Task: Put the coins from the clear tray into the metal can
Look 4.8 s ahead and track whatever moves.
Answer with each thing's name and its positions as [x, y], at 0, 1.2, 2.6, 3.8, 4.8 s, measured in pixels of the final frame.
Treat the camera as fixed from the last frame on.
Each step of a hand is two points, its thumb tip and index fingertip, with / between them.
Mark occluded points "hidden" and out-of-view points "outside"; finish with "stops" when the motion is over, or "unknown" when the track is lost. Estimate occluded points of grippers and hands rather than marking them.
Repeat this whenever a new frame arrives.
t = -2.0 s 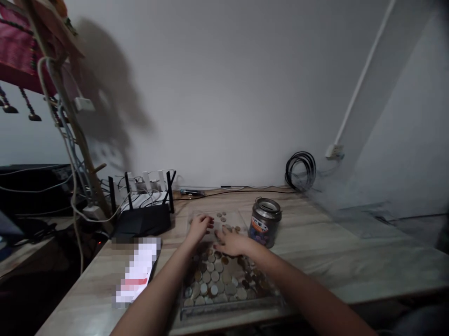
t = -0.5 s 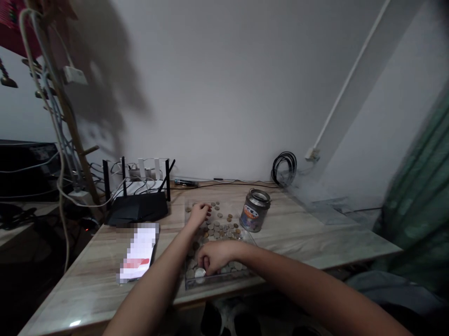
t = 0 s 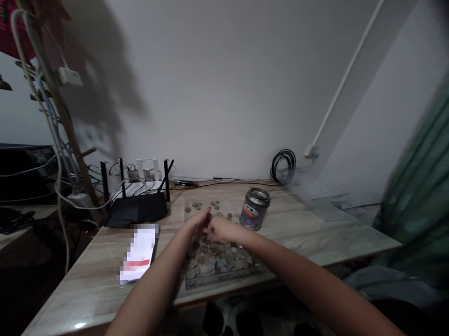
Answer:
left hand: [212, 207]/[217, 218] [208, 207]/[210, 211] [206, 210]/[210, 212] [211, 213]/[214, 218] [212, 207]/[216, 215]
right hand: [209, 242]/[211, 243] [236, 271]/[227, 270] [256, 263]/[253, 267] [226, 249]/[224, 248] [247, 188]/[243, 186]

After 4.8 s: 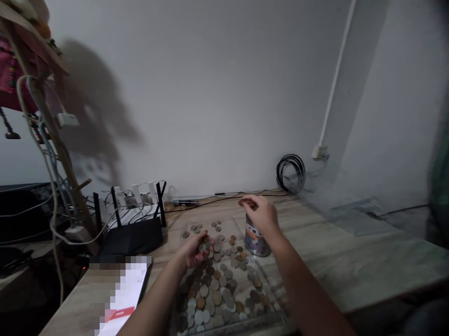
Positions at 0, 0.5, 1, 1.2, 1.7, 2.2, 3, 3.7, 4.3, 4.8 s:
silver coin: [242, 203] [256, 208] hidden hidden hidden hidden hidden hidden hidden hidden
silver coin: hidden hidden [214, 236] [214, 237] [257, 207] hidden hidden hidden hidden hidden
silver coin: hidden hidden hidden hidden hidden [215, 236] [257, 208] hidden hidden hidden
silver coin: hidden hidden hidden hidden hidden hidden hidden hidden [241, 206] [261, 201]
left hand: [209, 231]/[212, 241] [214, 235]/[216, 244] [216, 236]/[217, 242] [217, 239]/[219, 247] [213, 241]/[217, 245] [214, 235]/[214, 242] [210, 240]/[214, 240] [211, 231]/[212, 248] [212, 237]/[215, 244] [216, 242]/[215, 245]
right hand: [243, 206]/[239, 204] [260, 208]/[257, 208] [218, 229]/[214, 226] [216, 234]/[211, 235] [260, 207]/[257, 208] [218, 229]/[214, 226] [258, 206]/[256, 207] [208, 249]/[211, 243] [243, 207]/[239, 206] [261, 202]/[258, 198]

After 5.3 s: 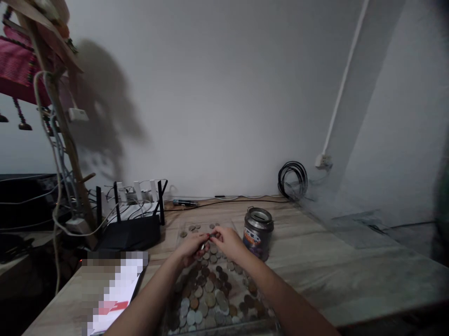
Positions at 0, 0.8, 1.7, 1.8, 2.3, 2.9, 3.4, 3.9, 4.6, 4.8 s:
silver coin: hidden hidden hidden hidden [210, 240] [212, 241] [235, 215] [256, 213] hidden hidden
left hand: [212, 234]/[213, 241] [212, 236]/[211, 243] [212, 234]/[214, 246] [212, 233]/[214, 244] [213, 235]/[207, 241] [214, 236]/[210, 242] [210, 237]/[212, 241] [211, 239]/[208, 241] [211, 237]/[214, 242] [207, 246]/[212, 240]
right hand: [211, 239]/[209, 238] [260, 211]/[258, 210] [212, 243]/[209, 243] [212, 238]/[210, 239] [265, 206]/[264, 204] [249, 210]/[244, 205] [237, 216]/[233, 216] [257, 213]/[256, 214] [217, 233]/[216, 234] [246, 210]/[242, 208]

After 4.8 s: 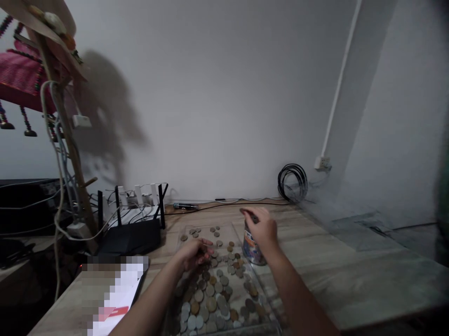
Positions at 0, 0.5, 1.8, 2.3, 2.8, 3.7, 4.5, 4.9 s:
left hand: [207, 250]/[211, 244] [207, 243]/[210, 240] [202, 232]/[210, 241] [198, 224]/[212, 232] [200, 224]/[217, 234] [191, 227]/[199, 230] [200, 232]/[207, 238] [204, 235]/[210, 241]
right hand: [245, 213]/[241, 211] [258, 211]/[255, 209] [260, 212]/[258, 213] [218, 238]/[214, 234] [229, 226]/[224, 226] [251, 214]/[246, 209] [230, 328]/[213, 288] [248, 323]/[240, 317]

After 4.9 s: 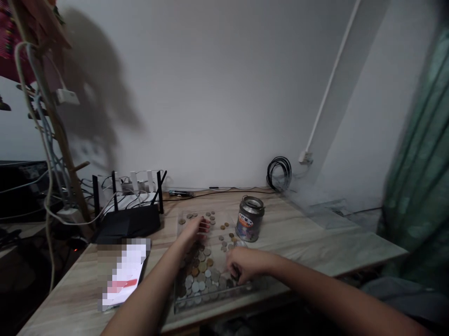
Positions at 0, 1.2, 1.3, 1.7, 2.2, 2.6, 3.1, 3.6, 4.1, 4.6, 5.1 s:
silver coin: hidden hidden hidden hidden hidden hidden [211, 221] [235, 199] [253, 199] hidden hidden
silver coin: hidden hidden hidden hidden hidden hidden hidden hidden [209, 225] [211, 224] [249, 198]
left hand: [204, 217]/[209, 223] [212, 224]/[216, 229] [213, 225]/[216, 229] [209, 220]/[215, 229] [205, 230]/[210, 224] [208, 225]/[211, 226] [213, 221]/[211, 225] [213, 222]/[215, 227] [210, 226]/[213, 227] [212, 226]/[214, 226] [209, 231]/[214, 225]
right hand: [243, 284]/[236, 281] [251, 283]/[251, 278] [249, 282]/[250, 277] [206, 230]/[202, 231] [246, 196]/[242, 192] [252, 199]/[248, 197] [228, 206]/[224, 203] [238, 200]/[234, 200] [256, 200]/[252, 200] [212, 225]/[210, 222] [252, 196]/[247, 195]

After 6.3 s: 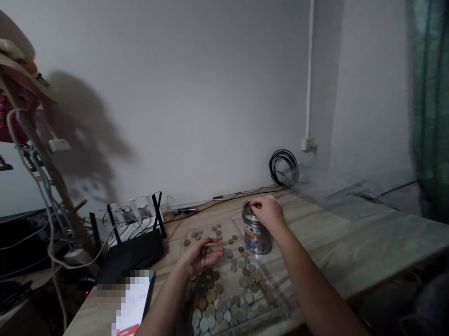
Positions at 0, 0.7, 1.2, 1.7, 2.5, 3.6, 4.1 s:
left hand: [212, 239]/[218, 241] [202, 228]/[215, 232] [206, 234]/[217, 239] [200, 227]/[214, 231] [198, 227]/[209, 230] [184, 229]/[192, 229] [199, 233]/[205, 237]
right hand: [252, 205]/[250, 205] [213, 250]/[207, 249] [254, 202]/[252, 201] [232, 213]/[229, 213] [257, 204]/[256, 207] outside/[192, 297] [236, 324]/[229, 320]

